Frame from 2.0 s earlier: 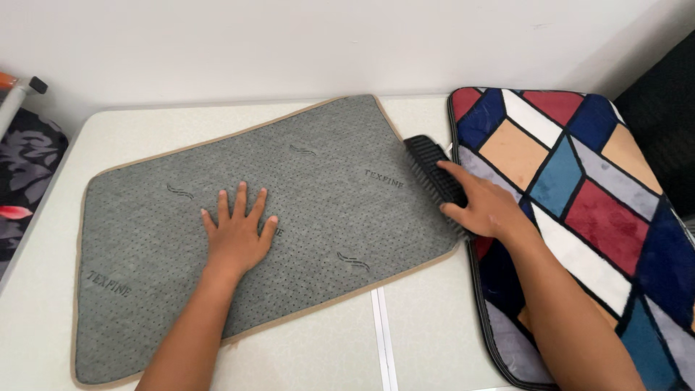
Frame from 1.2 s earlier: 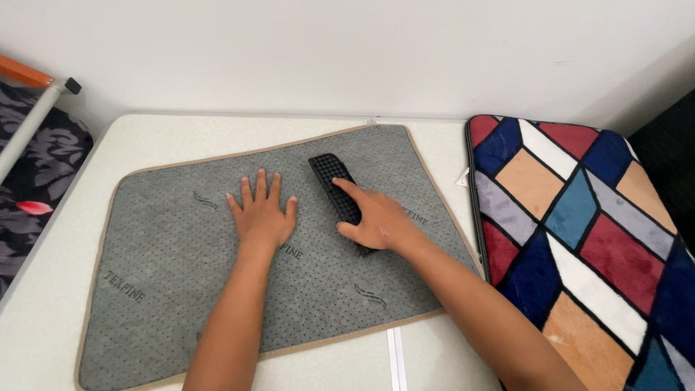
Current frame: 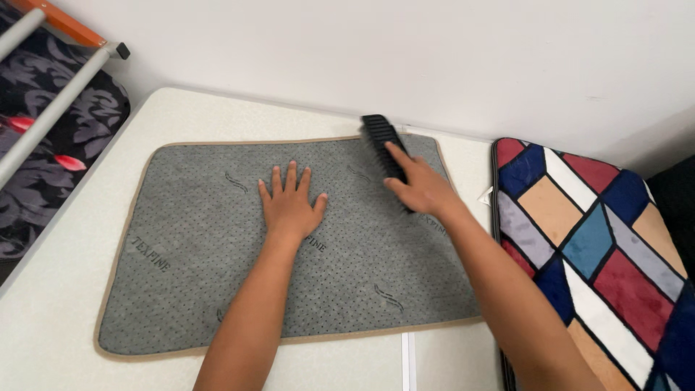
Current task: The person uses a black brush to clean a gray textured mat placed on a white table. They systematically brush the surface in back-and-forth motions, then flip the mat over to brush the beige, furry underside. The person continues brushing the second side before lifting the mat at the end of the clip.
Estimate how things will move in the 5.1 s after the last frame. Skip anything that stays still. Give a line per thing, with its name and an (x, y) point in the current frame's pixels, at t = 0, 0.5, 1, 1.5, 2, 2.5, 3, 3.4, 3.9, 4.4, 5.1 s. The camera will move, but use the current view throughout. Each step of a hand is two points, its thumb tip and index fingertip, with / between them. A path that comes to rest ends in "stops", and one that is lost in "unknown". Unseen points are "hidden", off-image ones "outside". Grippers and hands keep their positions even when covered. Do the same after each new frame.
black scrub brush: (390, 157) (365, 157) (425, 158) (454, 158) (382, 151) (370, 161) (441, 155) (455, 156) (471, 143) (366, 166) (450, 165)
right hand: (390, 184)/(393, 144) (372, 179)/(367, 153) (425, 176)/(426, 152) (449, 171)/(455, 150) (384, 179)/(388, 148) (375, 186)/(373, 159) (439, 176)/(443, 151) (452, 175)/(457, 152) (466, 167)/(475, 140) (369, 195)/(369, 165) (455, 186)/(457, 160)

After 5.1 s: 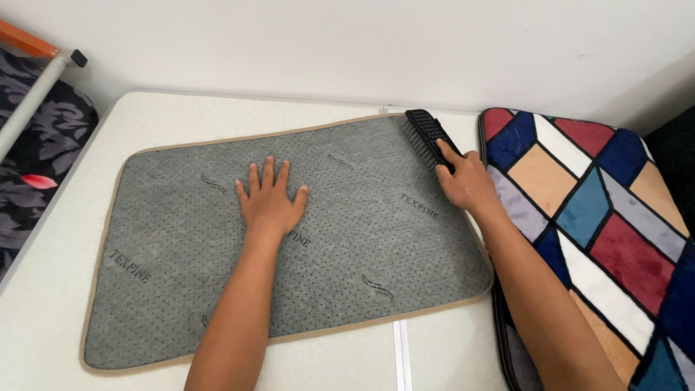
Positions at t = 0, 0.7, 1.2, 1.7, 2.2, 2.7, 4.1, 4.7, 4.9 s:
black scrub brush: (433, 146) (463, 134) (455, 143) (457, 142) (427, 134) (402, 156) (355, 142) (425, 118) (345, 132)
right hand: (439, 167)/(441, 139) (456, 163)/(465, 135) (450, 167)/(457, 143) (451, 166)/(459, 141) (426, 168)/(432, 137) (411, 183)/(409, 154) (359, 165)/(361, 141) (415, 143)/(426, 116) (347, 162)/(349, 134)

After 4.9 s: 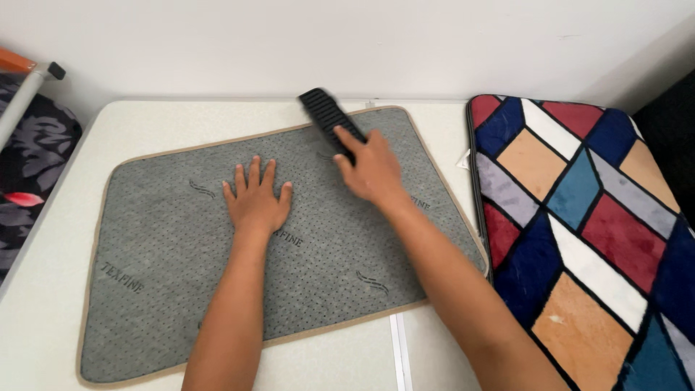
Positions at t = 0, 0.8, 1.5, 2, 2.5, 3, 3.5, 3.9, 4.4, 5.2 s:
black scrub brush: (336, 128) (411, 133) (289, 150) (366, 130) (395, 118) (285, 151) (297, 151) (325, 144) (374, 135) (362, 140)
right hand: (338, 158)/(339, 130) (417, 152)/(419, 128) (300, 186)/(295, 153) (364, 157)/(367, 129) (391, 150)/(395, 118) (293, 186)/(289, 151) (304, 181)/(304, 150) (329, 172)/(331, 144) (379, 157)/(384, 132) (365, 173)/(369, 141)

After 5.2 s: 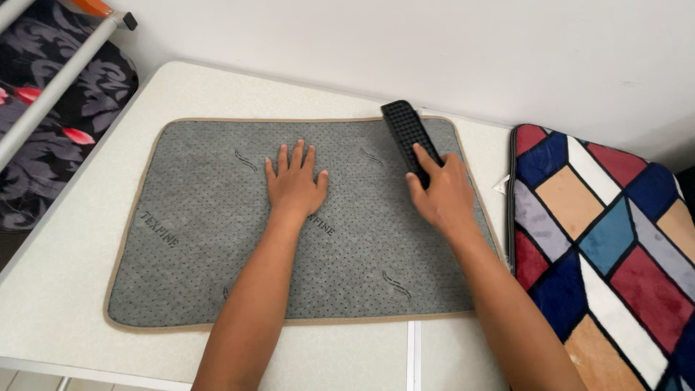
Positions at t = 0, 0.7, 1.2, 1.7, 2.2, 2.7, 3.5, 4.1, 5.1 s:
black scrub brush: (413, 144) (377, 157) (384, 157) (406, 155) (481, 138) (334, 158) (447, 155) (400, 160) (487, 178)
left hand: (323, 173)/(311, 147) (322, 174)/(307, 149) (322, 174)/(308, 149) (322, 173)/(308, 148) (321, 173)/(308, 148) (297, 170)/(285, 145) stops
right hand: (410, 177)/(419, 146) (380, 187)/(383, 161) (387, 185)/(392, 159) (409, 179)/(416, 156) (465, 167)/(480, 140) (331, 192)/(338, 159) (443, 168)/(454, 148) (400, 186)/(409, 157) (479, 201)/(487, 176)

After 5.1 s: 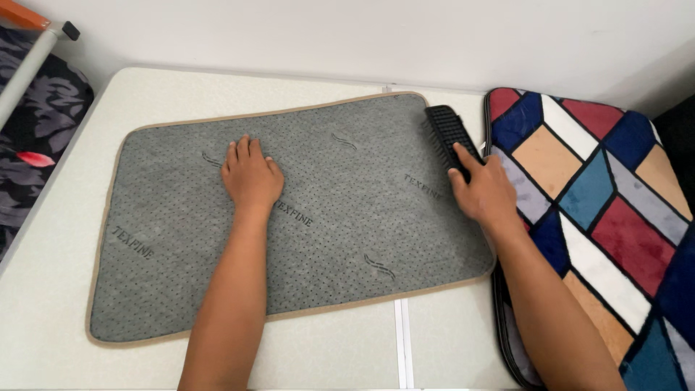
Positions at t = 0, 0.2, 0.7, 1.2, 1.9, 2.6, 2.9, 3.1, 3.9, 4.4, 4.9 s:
gray-backed beige furry mat: (288, 212) (288, 212) (288, 212) (288, 212) (288, 212) (288, 212) (286, 224) (290, 221) (272, 174) outside (273, 151)
black scrub brush: (455, 149) (483, 139) (367, 215) (423, 193) (495, 139) (464, 123) (464, 120) stops
left hand: (267, 160)/(253, 141) (268, 160)/(253, 141) (268, 160)/(253, 141) (269, 161)/(254, 141) (270, 160)/(256, 140) (245, 133)/(242, 137) (215, 129)/(215, 114) (223, 124)/(221, 108) (186, 35)/(187, 33) outside (188, 258)/(195, 258)
right hand: (451, 174)/(457, 147) (475, 164)/(489, 134) (372, 254)/(378, 202) (429, 221)/(433, 178) (485, 166)/(513, 133) (448, 149)/(479, 108) (407, 111)/(419, 69) (368, 110)/(362, 84) (393, 50)/(383, 36) outside (405, 233)/(394, 223)

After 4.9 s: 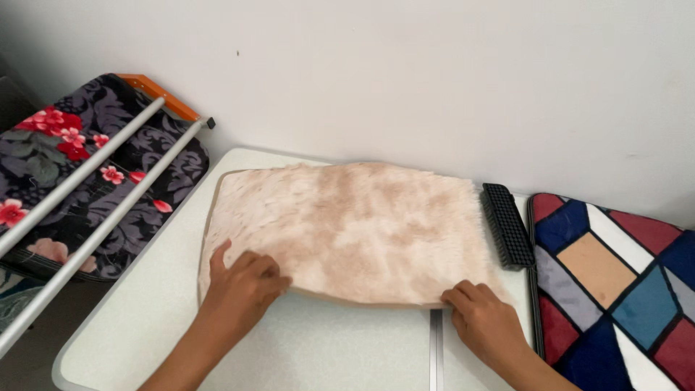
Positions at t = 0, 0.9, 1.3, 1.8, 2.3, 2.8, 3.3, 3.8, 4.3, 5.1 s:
gray-backed beige furry mat: (350, 234) (360, 281) stops
black scrub brush: (507, 226) (507, 226) (507, 226) (507, 226) (507, 226) (507, 226) (507, 226) (507, 226) (521, 236) (486, 213)
left hand: (283, 291)/(287, 292) (371, 299)/(370, 270) (453, 343)/(461, 305) (457, 223)/(452, 212) (446, 204)/(443, 202) (444, 197)/(434, 207) (433, 193)/(427, 183) (400, 219)/(395, 207) (378, 213)/(372, 202) (283, 235)/(272, 219)
right hand: (455, 315)/(445, 303) (514, 250)/(519, 237) (507, 249)/(509, 237) (490, 202)/(486, 199) (460, 225)/(459, 213) (455, 225)/(465, 218) (468, 200)/(458, 185) (484, 177)/(483, 182) (510, 220)/(527, 212) (475, 221)/(493, 193)

